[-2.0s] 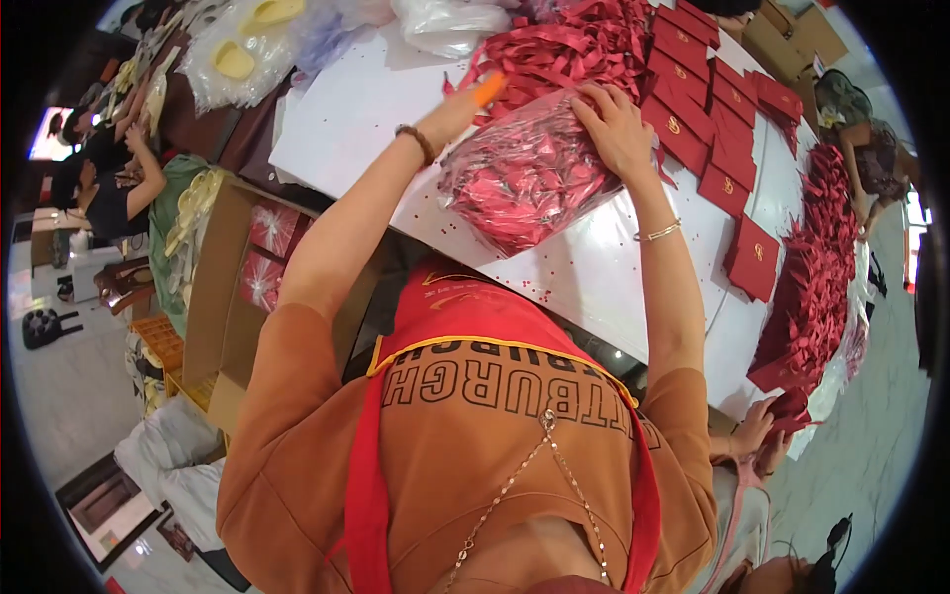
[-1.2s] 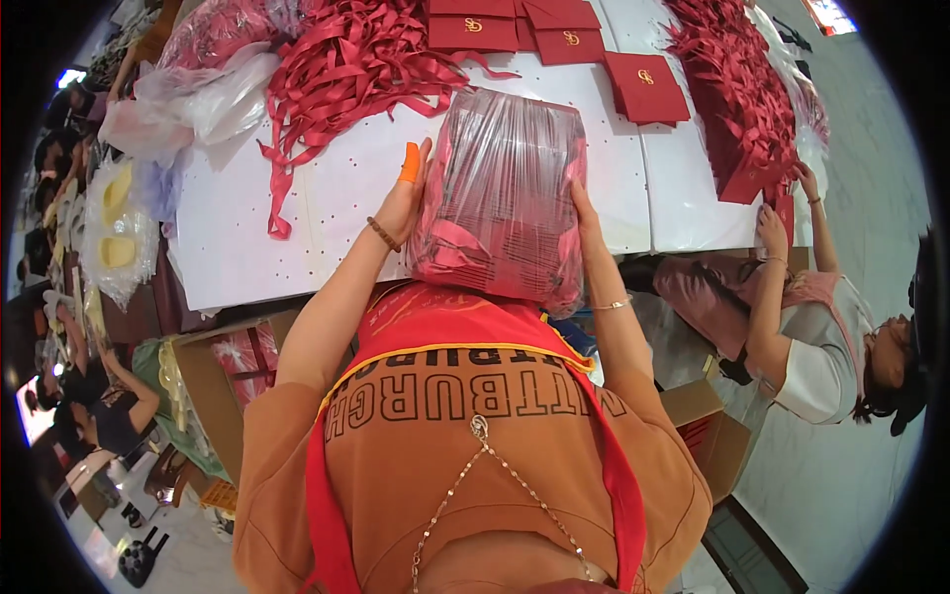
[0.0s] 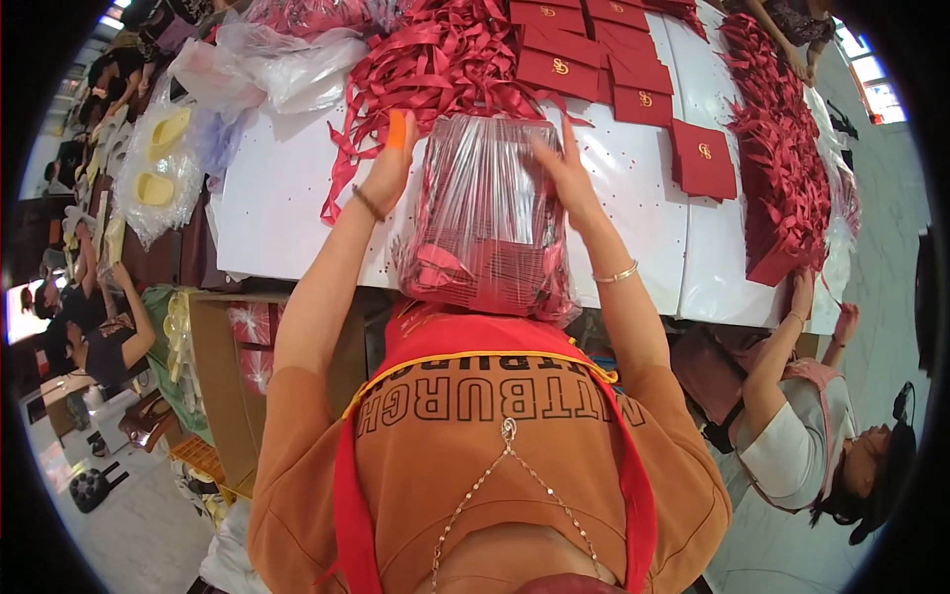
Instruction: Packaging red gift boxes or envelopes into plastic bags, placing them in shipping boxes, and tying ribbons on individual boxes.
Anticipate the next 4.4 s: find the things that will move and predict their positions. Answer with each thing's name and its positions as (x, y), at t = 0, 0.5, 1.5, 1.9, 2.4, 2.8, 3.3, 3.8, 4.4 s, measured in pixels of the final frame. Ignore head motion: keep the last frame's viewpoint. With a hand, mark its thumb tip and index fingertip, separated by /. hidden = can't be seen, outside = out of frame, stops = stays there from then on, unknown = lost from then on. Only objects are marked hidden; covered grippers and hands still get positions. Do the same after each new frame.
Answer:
plastic-wrapped bundle of red gift bags: (488, 215) (485, 216) (481, 215) (490, 211) (502, 199) (461, 203) (463, 198) (465, 198) (413, 191)
left hand: (409, 122)/(413, 112) (438, 112)/(452, 120) (414, 178)/(416, 159) (426, 198)/(434, 181) (437, 213)/(435, 194) (375, 211)/(424, 191) (354, 209)/(388, 195) (394, 141)/(411, 145) (503, 163)/(483, 111)
right hand: (536, 140)/(553, 123) (538, 132)/(552, 113) (548, 211)/(564, 181) (553, 224)/(568, 182) (585, 214)/(551, 209) (556, 209)/(533, 195) (554, 190)/(544, 177) (529, 145)/(496, 150) (534, 100)/(534, 81)

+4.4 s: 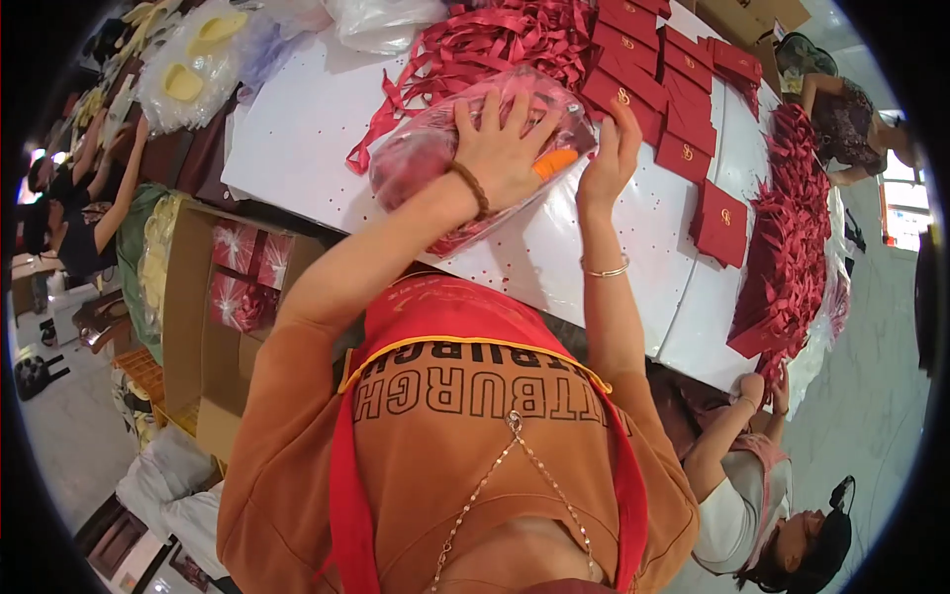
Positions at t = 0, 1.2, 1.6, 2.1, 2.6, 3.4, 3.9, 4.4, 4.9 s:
plastic-wrapped bundle of red gift bags: (463, 160) (475, 170) (477, 159) (494, 170) (523, 106) (512, 158) (479, 165) (367, 197) (186, 317)
left hand: (559, 165)/(558, 112) (498, 130)/(484, 85) (478, 74)/(500, 62) (469, 81)/(504, 114) (383, 68)/(451, 68) (521, 109)/(525, 88) (488, 143)/(492, 123) (371, 209)/(358, 190) (155, 352)/(145, 348)
right hand: (605, 120)/(609, 103) (508, 63)/(497, 48) (554, 94)/(584, 65) (575, 176)/(527, 154) (607, 171)/(575, 127) (548, 174)/(524, 168) (489, 146)/(457, 153) (397, 227)/(377, 247) (231, 262)/(239, 287)

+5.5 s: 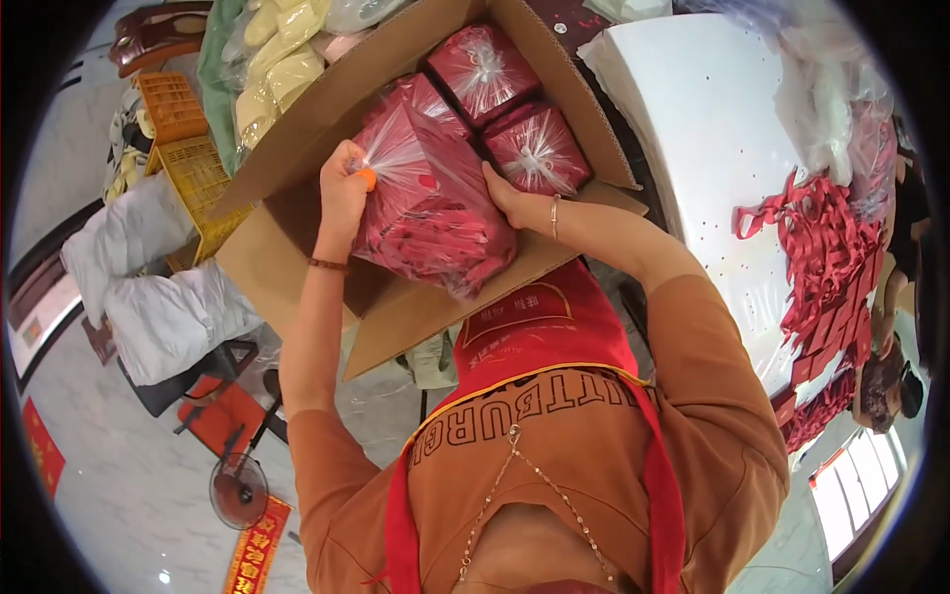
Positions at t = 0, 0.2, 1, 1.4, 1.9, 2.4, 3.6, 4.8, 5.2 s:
plastic-wrapped bundle of red gift bags: (427, 200) (419, 203) (456, 196) (460, 192) (465, 204) (474, 198) (466, 201) stops
open cardboard shipping box: (416, 193) (416, 193) (416, 193) (416, 193) (416, 193) (416, 193) (399, 193) (425, 176) (431, 184)
left hand: (368, 179)/(361, 175) (383, 186)/(378, 181) (465, 224)/(463, 214) (474, 197)/(469, 183) (432, 196)/(428, 195) (433, 194)/(453, 197) (396, 182)/(389, 181) (345, 268)/(322, 260) (306, 241)/(299, 235)
right hand: (478, 166)/(467, 190) (470, 152)/(459, 171) (508, 204)/(494, 207) (568, 161)/(565, 144) (545, 190)/(543, 163) (490, 205)/(473, 166) (548, 90)/(558, 70) (603, 139)/(615, 140) (595, 144)/(604, 109)

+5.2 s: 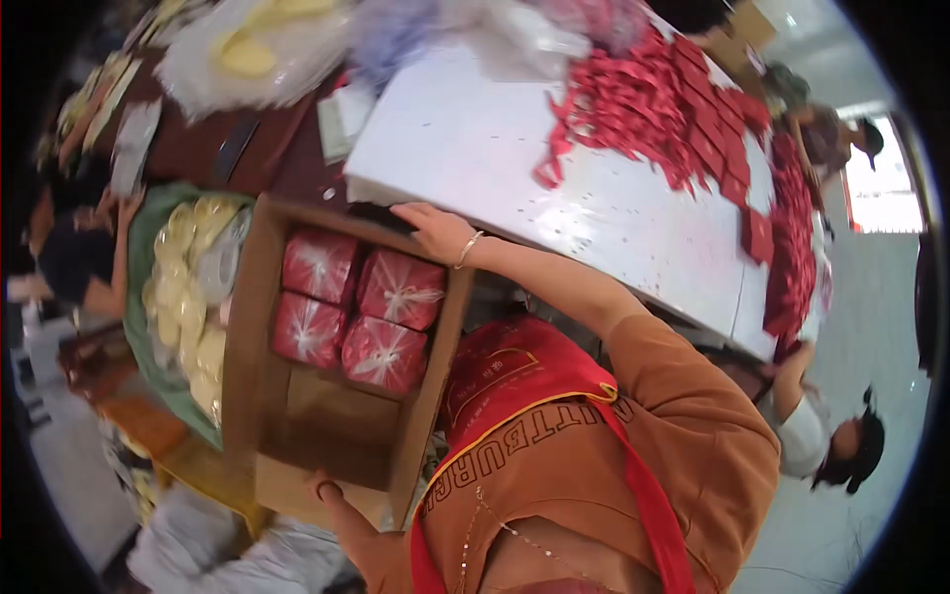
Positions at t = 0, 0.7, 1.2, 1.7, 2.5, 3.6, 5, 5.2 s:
open cardboard shipping box: (341, 356) (506, 277) stops
stack of flat red gift bags with gold logo: hidden (709, 147) (709, 147) (709, 147) (684, 140) (709, 207) (681, 261) (674, 254)
pile of red ribbons: (623, 104) (623, 104) (629, 104) (643, 97) (629, 90) (629, 90) (629, 90) (639, 93)
left hand: (312, 461)/(304, 460) (592, 229)/(594, 212) (601, 161)/(597, 143) (687, 117)/(677, 106) (667, 130)/(647, 126) (701, 207)/(714, 190) (665, 204)/(658, 198) (647, 158)/(644, 144)
right hand: (412, 238)/(397, 211) (676, 277)/(671, 269) (680, 251)/(674, 246) (704, 216)/(702, 212) (690, 161)/(699, 165) (694, 219)/(711, 196) (684, 256)/(680, 244) (679, 253)/(677, 241)

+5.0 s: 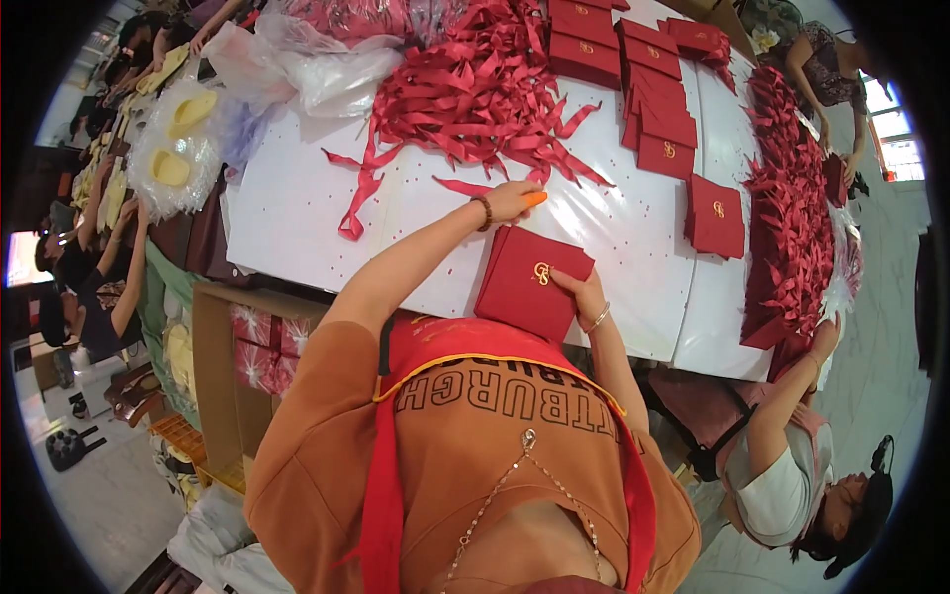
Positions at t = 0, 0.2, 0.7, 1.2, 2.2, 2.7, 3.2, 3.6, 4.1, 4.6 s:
stack of flat red gift bags with gold logo: (534, 282) (523, 276) (524, 272) (513, 269) (506, 267) (494, 265) (490, 278) (491, 278) (491, 276) (497, 292)
pile of red ribbons: (475, 92) (459, 80) (457, 109) stops
single red ribbon handle: hidden hidden hidden hidden (416, 200) (401, 216) (405, 235) (406, 233) (409, 236) (428, 239)
left hand: (539, 201)/(537, 194) (501, 152)/(498, 134) (407, 173)/(400, 156) (414, 128)/(415, 131) (403, 211)/(399, 201) (409, 172)/(406, 169) (461, 244)/(465, 237) (462, 239)/(464, 232) (470, 238)/(471, 232) (494, 252)/(495, 238)
right hand: (552, 271)/(556, 252) (543, 269)/(551, 249) (542, 261)/(549, 245) (528, 258)/(557, 231) (520, 261)/(549, 236) (514, 255)/(551, 222) (481, 255)/(494, 230) (486, 246)/(482, 230) (485, 247)/(480, 228) (500, 245)/(494, 239)

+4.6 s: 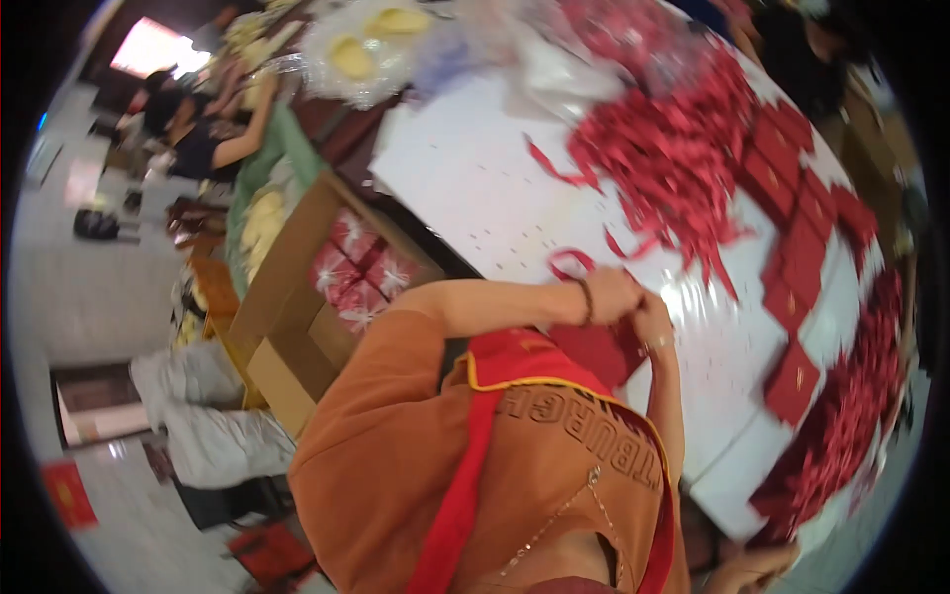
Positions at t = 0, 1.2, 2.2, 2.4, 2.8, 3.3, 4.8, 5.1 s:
single red ribbon handle: (568, 263) (577, 281) (581, 263) (595, 260) (618, 265) (614, 293) (564, 285) (562, 275)
left hand: (619, 310)/(626, 298) (622, 286)/(617, 285) (547, 229)/(572, 229) (601, 229)/(613, 216) (621, 274)/(650, 263) (630, 285)/(635, 279) (623, 323)/(636, 318) (614, 312)/(630, 306)
right hand: (626, 306)/(623, 298) (616, 308)/(629, 295) (610, 306)/(617, 287) (606, 306)/(614, 286) (610, 302)/(617, 284) (609, 305)/(620, 293) (638, 331)/(649, 322) (634, 330)/(643, 318)

